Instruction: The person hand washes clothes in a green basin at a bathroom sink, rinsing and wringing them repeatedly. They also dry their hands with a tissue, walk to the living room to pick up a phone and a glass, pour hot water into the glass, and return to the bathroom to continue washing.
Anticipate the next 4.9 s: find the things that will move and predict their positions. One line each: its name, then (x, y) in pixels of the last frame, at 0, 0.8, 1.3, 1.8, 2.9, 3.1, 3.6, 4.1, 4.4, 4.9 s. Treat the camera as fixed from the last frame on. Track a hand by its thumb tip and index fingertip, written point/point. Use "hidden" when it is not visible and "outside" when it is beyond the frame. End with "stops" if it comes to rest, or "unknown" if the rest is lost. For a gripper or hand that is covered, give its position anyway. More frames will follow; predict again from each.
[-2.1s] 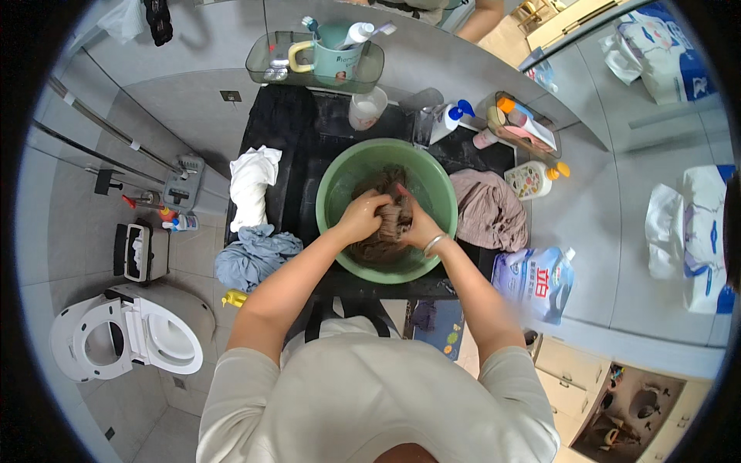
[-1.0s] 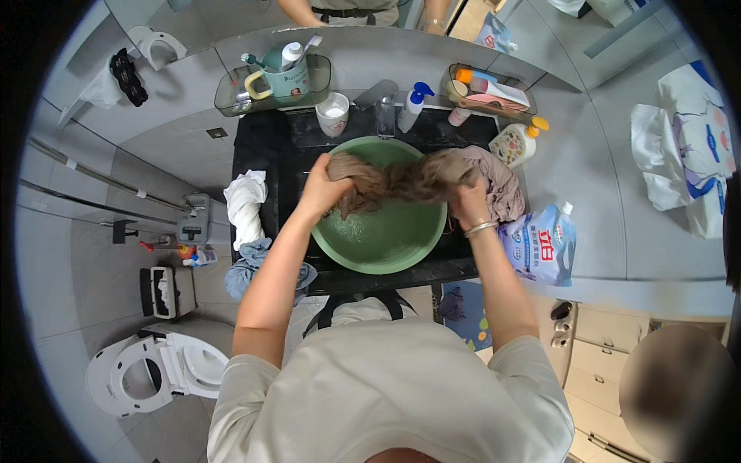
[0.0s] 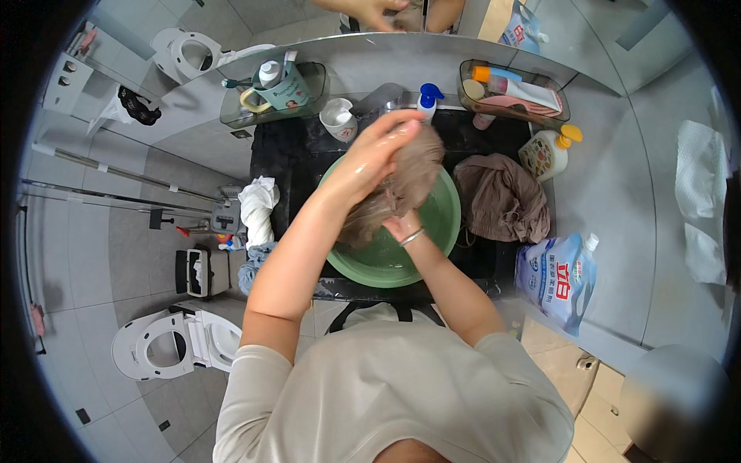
brown garment: (399, 179) (391, 224) (395, 229) (401, 220) (392, 212) (385, 199) (393, 187) (384, 231) (375, 224) (383, 238)
left hand: (411, 122)/(422, 119) (389, 213)/(382, 194) (387, 195)/(384, 190) (388, 213)/(377, 202) (368, 217)/(361, 189) (374, 188)/(377, 151) (370, 178)/(371, 124) (357, 207)/(373, 188) (354, 233)/(368, 209) (360, 213)/(376, 188)
right hand: (392, 186)/(385, 177) (397, 206)/(402, 184) (397, 194)/(406, 182) (415, 208)/(422, 200) (406, 226)/(423, 195) (394, 224)/(419, 175) (382, 201)/(385, 181) (372, 242)/(368, 218) (369, 239)/(379, 209) (386, 236)/(376, 221)

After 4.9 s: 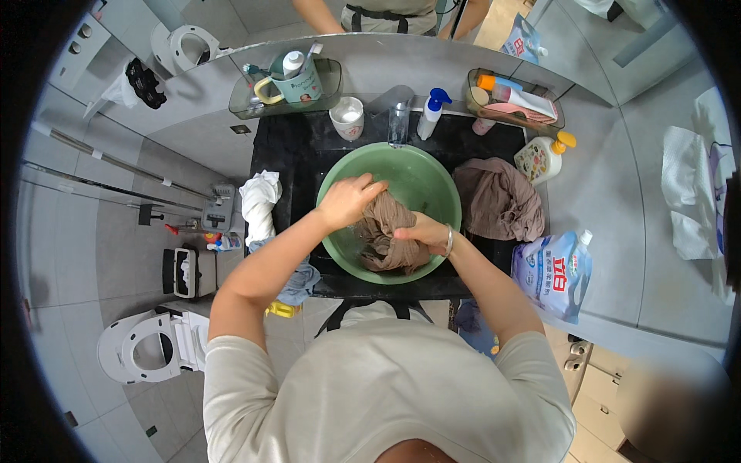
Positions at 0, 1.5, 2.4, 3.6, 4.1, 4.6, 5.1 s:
brown garment: (389, 234) (410, 238) (424, 249) (404, 239) (416, 239) (399, 230) (395, 244)
left hand: (366, 209)/(384, 185) (410, 241)/(389, 203) (392, 218)/(412, 199) (392, 221)/(371, 205) (338, 198)/(358, 201) (323, 181)/(371, 169) (364, 187)/(371, 192)
right hand: (394, 231)/(382, 217) (422, 235)/(408, 235) (426, 223)/(407, 240) (417, 228)/(384, 230) (418, 226)/(388, 219) (407, 215)/(372, 207) (397, 228)/(365, 232)

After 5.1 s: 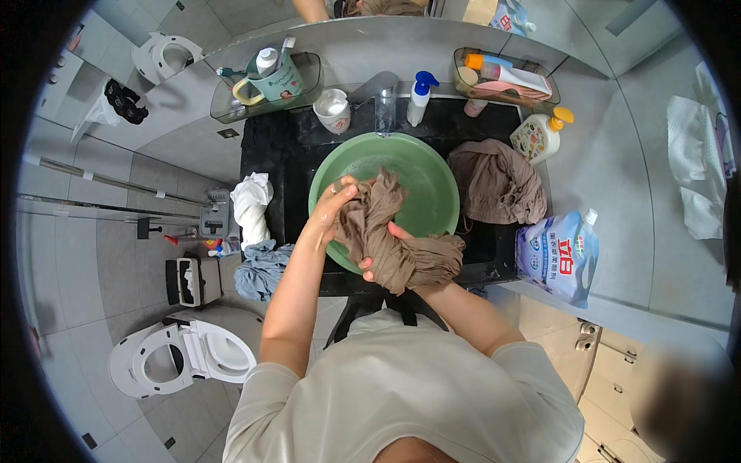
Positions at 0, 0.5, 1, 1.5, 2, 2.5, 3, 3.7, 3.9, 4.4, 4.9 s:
brown garment: (390, 237) (400, 231) (411, 228) (415, 243) (441, 246) (490, 245) (488, 227) (494, 231) (487, 230) (480, 247) (507, 257)
green plastic basin: (383, 204) (383, 204) (383, 204) (383, 204) (383, 204) (385, 205) (396, 204) (435, 202) (449, 195) (452, 171) (431, 193)
left hand: (352, 181)/(360, 185) (373, 188)/(364, 187) (380, 173)/(385, 169) (397, 204)/(385, 201) (431, 182)/(419, 191) (330, 195)/(314, 180) (332, 195)/(330, 198) (387, 206)/(387, 200) (393, 224)/(392, 212) (410, 230)/(414, 209) (345, 117)/(351, 110)
right hand: (391, 220)/(358, 227) (363, 232)/(367, 220) (387, 226)/(382, 221) (374, 250)/(378, 241) (422, 239)/(413, 227) (468, 236)/(467, 220) (466, 211)/(481, 199) (472, 212)/(491, 188) (461, 218)/(482, 188) (438, 248)/(461, 204) (481, 239)/(504, 209)

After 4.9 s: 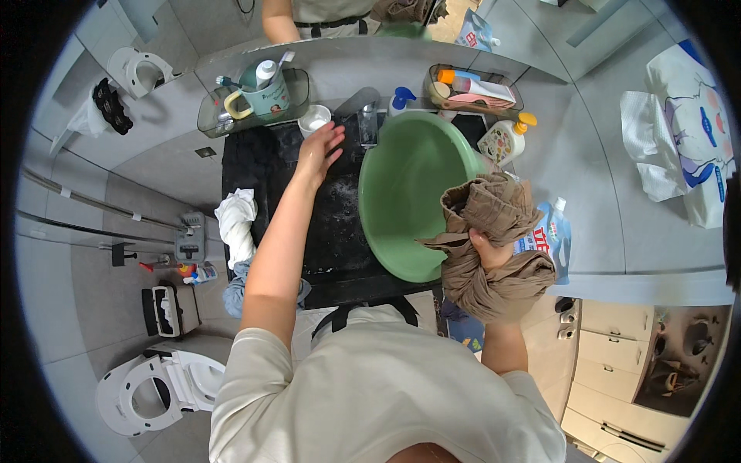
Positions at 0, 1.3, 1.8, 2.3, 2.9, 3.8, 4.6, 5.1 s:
brown garment: (492, 245) (493, 242) (476, 239) (457, 246) (460, 244) (430, 257) (496, 171) (491, 186)
green plastic basin: (418, 196) (384, 220) (370, 210) (369, 213) (357, 214) (340, 216) (369, 212) (369, 217)
left hand: (330, 132)/(334, 125) (358, 225)/(355, 226) (281, 188)/(291, 196) (300, 191)/(301, 198) (281, 159)/(291, 161) (270, 133)/(273, 129) (303, 232)/(300, 223) (311, 242)/(308, 232)
right hand: (467, 232)/(484, 204) (495, 212)/(480, 206) (464, 227)/(456, 219) (450, 229)/(445, 227) (452, 227)/(442, 222) (417, 240)/(406, 242) (483, 167)/(482, 153) (483, 156)/(473, 142)

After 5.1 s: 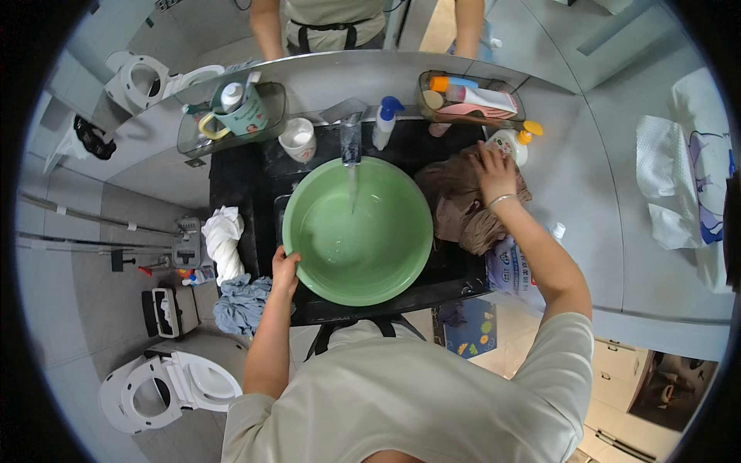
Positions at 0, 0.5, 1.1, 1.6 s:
brown garment: (486, 203) (489, 187) stops
green plastic basin: (358, 231) (341, 237) (350, 233) (362, 231)
pinkish-brown garment: (445, 194) (446, 187) (473, 217) (462, 215)
left hand: (299, 257)/(295, 247) (282, 267)/(280, 254) (292, 263)/(290, 253) (313, 263)/(306, 259)
right hand: (479, 171)/(469, 154) (408, 200)/(407, 195) (465, 237)/(467, 233) (452, 226)/(450, 213)

